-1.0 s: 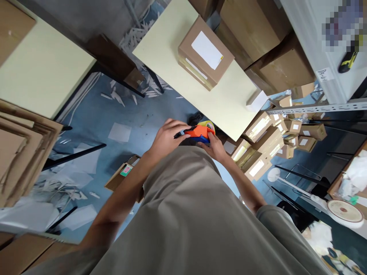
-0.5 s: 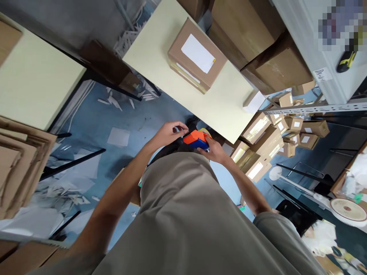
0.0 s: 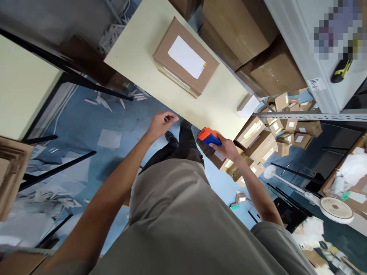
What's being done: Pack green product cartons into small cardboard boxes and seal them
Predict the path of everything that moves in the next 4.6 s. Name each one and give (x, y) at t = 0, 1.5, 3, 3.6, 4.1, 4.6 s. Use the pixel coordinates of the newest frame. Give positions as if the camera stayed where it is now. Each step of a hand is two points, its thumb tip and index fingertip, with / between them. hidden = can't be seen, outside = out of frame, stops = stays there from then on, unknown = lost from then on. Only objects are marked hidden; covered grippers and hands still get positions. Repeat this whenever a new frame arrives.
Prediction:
small cardboard box with white labels: (186, 59) (181, 53) hidden (196, 54) (196, 62) (189, 71)
orange and blue tape dispenser: (209, 137) (186, 114) (190, 92) (180, 96) (210, 111) (192, 113)
left hand: (179, 118)/(177, 119) (184, 77)/(171, 67) unknown
right hand: (208, 143)/(212, 134) (183, 119)/(187, 115) (199, 97)/(199, 92) (190, 100)/(186, 97) (213, 114)/(217, 112) (201, 119)/(200, 112)

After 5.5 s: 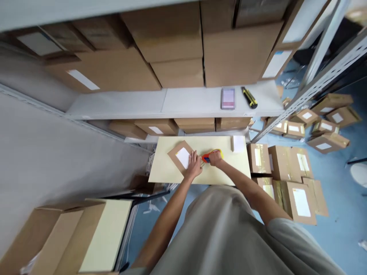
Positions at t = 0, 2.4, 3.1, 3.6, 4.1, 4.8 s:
small cardboard box with white labels: (183, 157) (186, 161) (206, 157) (213, 163) (213, 167) (211, 158)
orange and blue tape dispenser: (210, 157) (198, 98) stops
left hand: (200, 169)/(201, 158) (189, 149)/(188, 144) (190, 160)/(192, 162) (198, 163)/(198, 169) (206, 164)/(203, 166) (199, 170)/(198, 162)
right hand: (211, 162)/(210, 161) (203, 168)/(203, 167) (227, 155)/(222, 155) (229, 156)/(231, 163) (221, 165)/(224, 169) (228, 171)/(227, 157)

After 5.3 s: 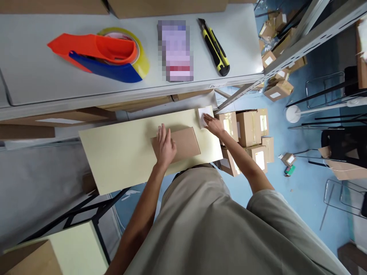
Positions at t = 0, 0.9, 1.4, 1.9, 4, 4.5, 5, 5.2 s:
white shipping label: (206, 115) (205, 107) (205, 106) (205, 107) hidden (216, 115) (186, 170) (179, 188)
left hand: (173, 142)/(171, 127) (204, 130)/(205, 117) (203, 128)/(201, 114) (204, 130)/(202, 115) (205, 125)/(203, 112) (203, 123)/(200, 113) (171, 207)/(175, 200) (169, 229)/(172, 221)
right hand: (206, 127)/(201, 118) (209, 97)/(209, 99) (211, 94)/(210, 96) (199, 104)/(202, 92) unknown

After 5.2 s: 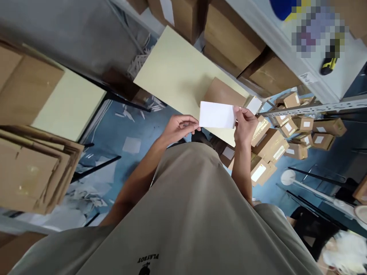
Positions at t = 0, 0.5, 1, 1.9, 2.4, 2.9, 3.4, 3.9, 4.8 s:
white shipping label: (217, 115) (193, 131) (178, 142) (223, 129) (228, 114) (224, 97) (218, 104) (216, 105) (223, 102)
left hand: (200, 126)/(199, 128) (185, 142)/(185, 143) (181, 147)/(183, 148) (135, 94)/(135, 95) (174, 51)/(175, 57) (218, 96)/(208, 99) (211, 101)/(203, 100) (212, 103)/(204, 102) (222, 112)/(217, 112)
right hand: (236, 104)/(232, 110) (204, 117)/(207, 116) (181, 150)/(183, 149) (231, 133)/(228, 137) (237, 116)/(232, 122) (208, 111)/(205, 110) (234, 108)/(231, 112) (227, 114)/(224, 113) (227, 94)/(229, 94)

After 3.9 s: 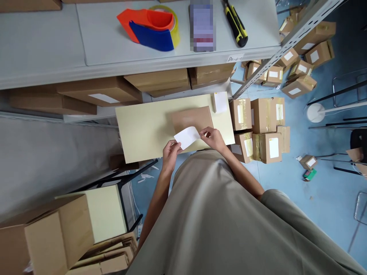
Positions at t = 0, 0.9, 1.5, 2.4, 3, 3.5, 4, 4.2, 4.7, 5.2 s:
white shipping label: (187, 137) (194, 122) (193, 122) (193, 122) (196, 122) stops
left hand: (181, 142)/(177, 143) (199, 132)/(196, 134) stops
right hand: (201, 135)/(199, 135) (192, 113)/(193, 111) (188, 115)/(192, 111) (187, 115)/(194, 105) (198, 115)/(200, 108) (195, 114)/(199, 108) (190, 118)/(192, 106) (198, 118)/(203, 105) (194, 122)/(199, 105) (188, 125)/(193, 105)

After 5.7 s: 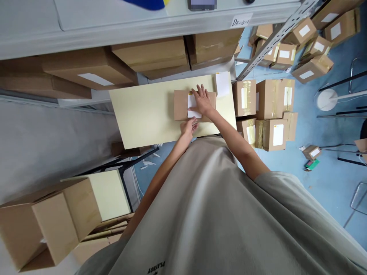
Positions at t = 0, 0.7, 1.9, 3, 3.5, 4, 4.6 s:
small cardboard box with white labels: (194, 106) (194, 106) (194, 109) (246, 142) (359, 110) (317, 108) (308, 111)
white shipping label: (194, 106) (192, 106) (191, 106) hidden outside (324, 107) (315, 110)
left hand: (197, 116)/(194, 117) (197, 117)/(196, 119) (184, 130)/(178, 119) (219, 132)/(217, 126) (294, 106)/(300, 95) (271, 129)/(269, 122) (209, 140)/(209, 139)
right hand: (186, 112)/(189, 88) (188, 114)/(192, 89) (209, 123)/(215, 117) (248, 149)/(248, 144) (335, 137)/(341, 129) (294, 121)/(293, 116) (225, 130)/(224, 119)

